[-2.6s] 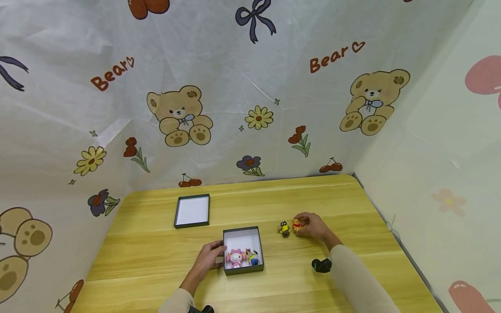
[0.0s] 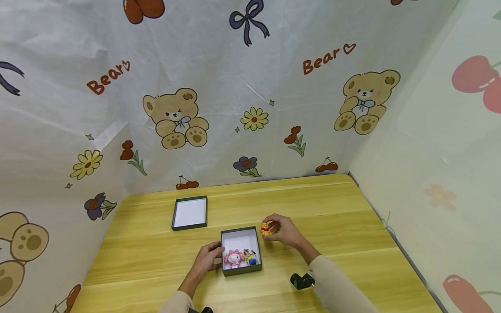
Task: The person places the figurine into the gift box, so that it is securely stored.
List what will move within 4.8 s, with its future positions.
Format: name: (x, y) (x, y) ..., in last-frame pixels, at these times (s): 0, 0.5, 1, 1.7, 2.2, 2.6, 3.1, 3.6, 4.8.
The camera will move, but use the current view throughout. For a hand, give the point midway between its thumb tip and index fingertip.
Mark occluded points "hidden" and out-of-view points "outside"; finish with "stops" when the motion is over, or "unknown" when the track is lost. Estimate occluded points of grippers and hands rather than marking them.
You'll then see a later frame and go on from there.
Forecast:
orange Winnie the Pooh figurine: (266, 230) (259, 232) (255, 235) (250, 239) (247, 240) stops
right hand: (266, 232) (260, 234) (255, 237) (250, 242) (248, 242) stops

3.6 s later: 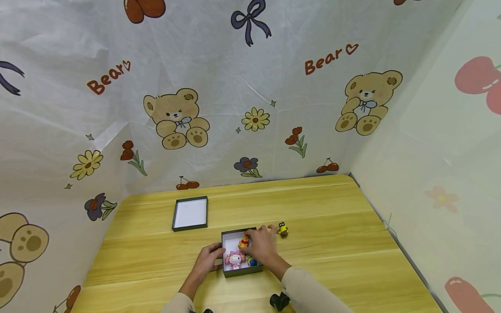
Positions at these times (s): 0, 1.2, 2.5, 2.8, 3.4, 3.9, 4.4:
right hand: (245, 244) (246, 245) (246, 244) (249, 243) (270, 231) (284, 230) (286, 230)

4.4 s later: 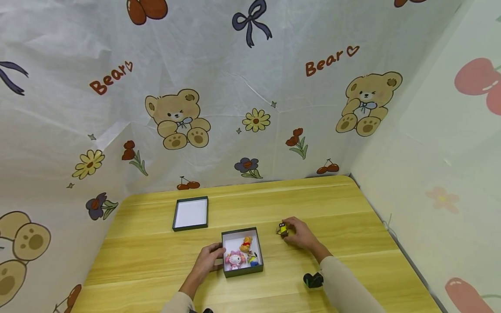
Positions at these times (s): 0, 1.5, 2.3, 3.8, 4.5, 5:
yellow and black minion figurine: (283, 230) (281, 230) (273, 229) (252, 232) (241, 238) (237, 241)
right hand: (286, 231) (283, 233) (274, 232) (253, 235) (243, 242) (237, 245)

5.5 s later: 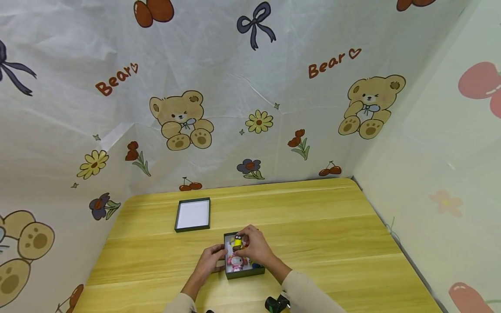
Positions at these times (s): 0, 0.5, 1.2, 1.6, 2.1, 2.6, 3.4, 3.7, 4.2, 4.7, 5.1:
left hand: (229, 249) (229, 249) (229, 249) (230, 249) (230, 249) (229, 248) (229, 249) (230, 249) (225, 247) (200, 232) (179, 219)
right hand: (238, 246) (238, 247) (236, 248) (235, 247) (234, 248) (235, 250) (234, 247) (233, 247) (231, 239) (224, 221) (214, 207)

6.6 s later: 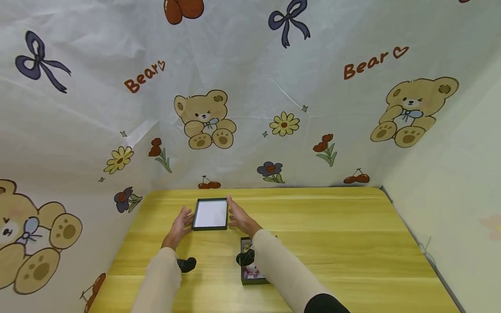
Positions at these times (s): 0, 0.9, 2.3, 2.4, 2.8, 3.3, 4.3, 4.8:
dark green box lid with white interior: (211, 214) (214, 213) (235, 208) (236, 207) (241, 207) (247, 208) (253, 214) (255, 216)
left hand: (190, 209) (192, 209) (214, 205) (215, 204) (219, 204) (225, 204) (234, 205) (237, 209)

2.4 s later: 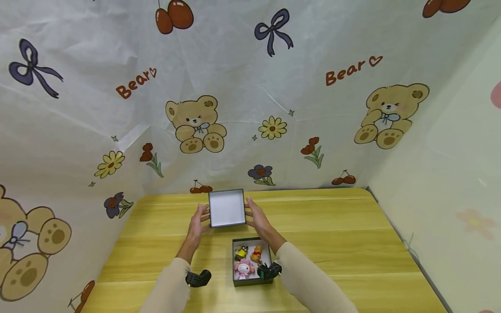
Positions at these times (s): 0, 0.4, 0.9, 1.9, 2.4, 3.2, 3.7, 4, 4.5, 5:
dark green box lid with white interior: (227, 209) (232, 208) (237, 209) (244, 215) (246, 217) (248, 222) (251, 226) (252, 229) (251, 236) (253, 243)
left hand: (206, 206) (211, 206) (216, 206) (225, 207) (228, 210) (236, 216) (239, 222) (241, 227) (244, 238) (251, 248)
right hand: (250, 199) (254, 201) (260, 203) (267, 208) (269, 207) (268, 215) (270, 225) (271, 228) (269, 240) (266, 250)

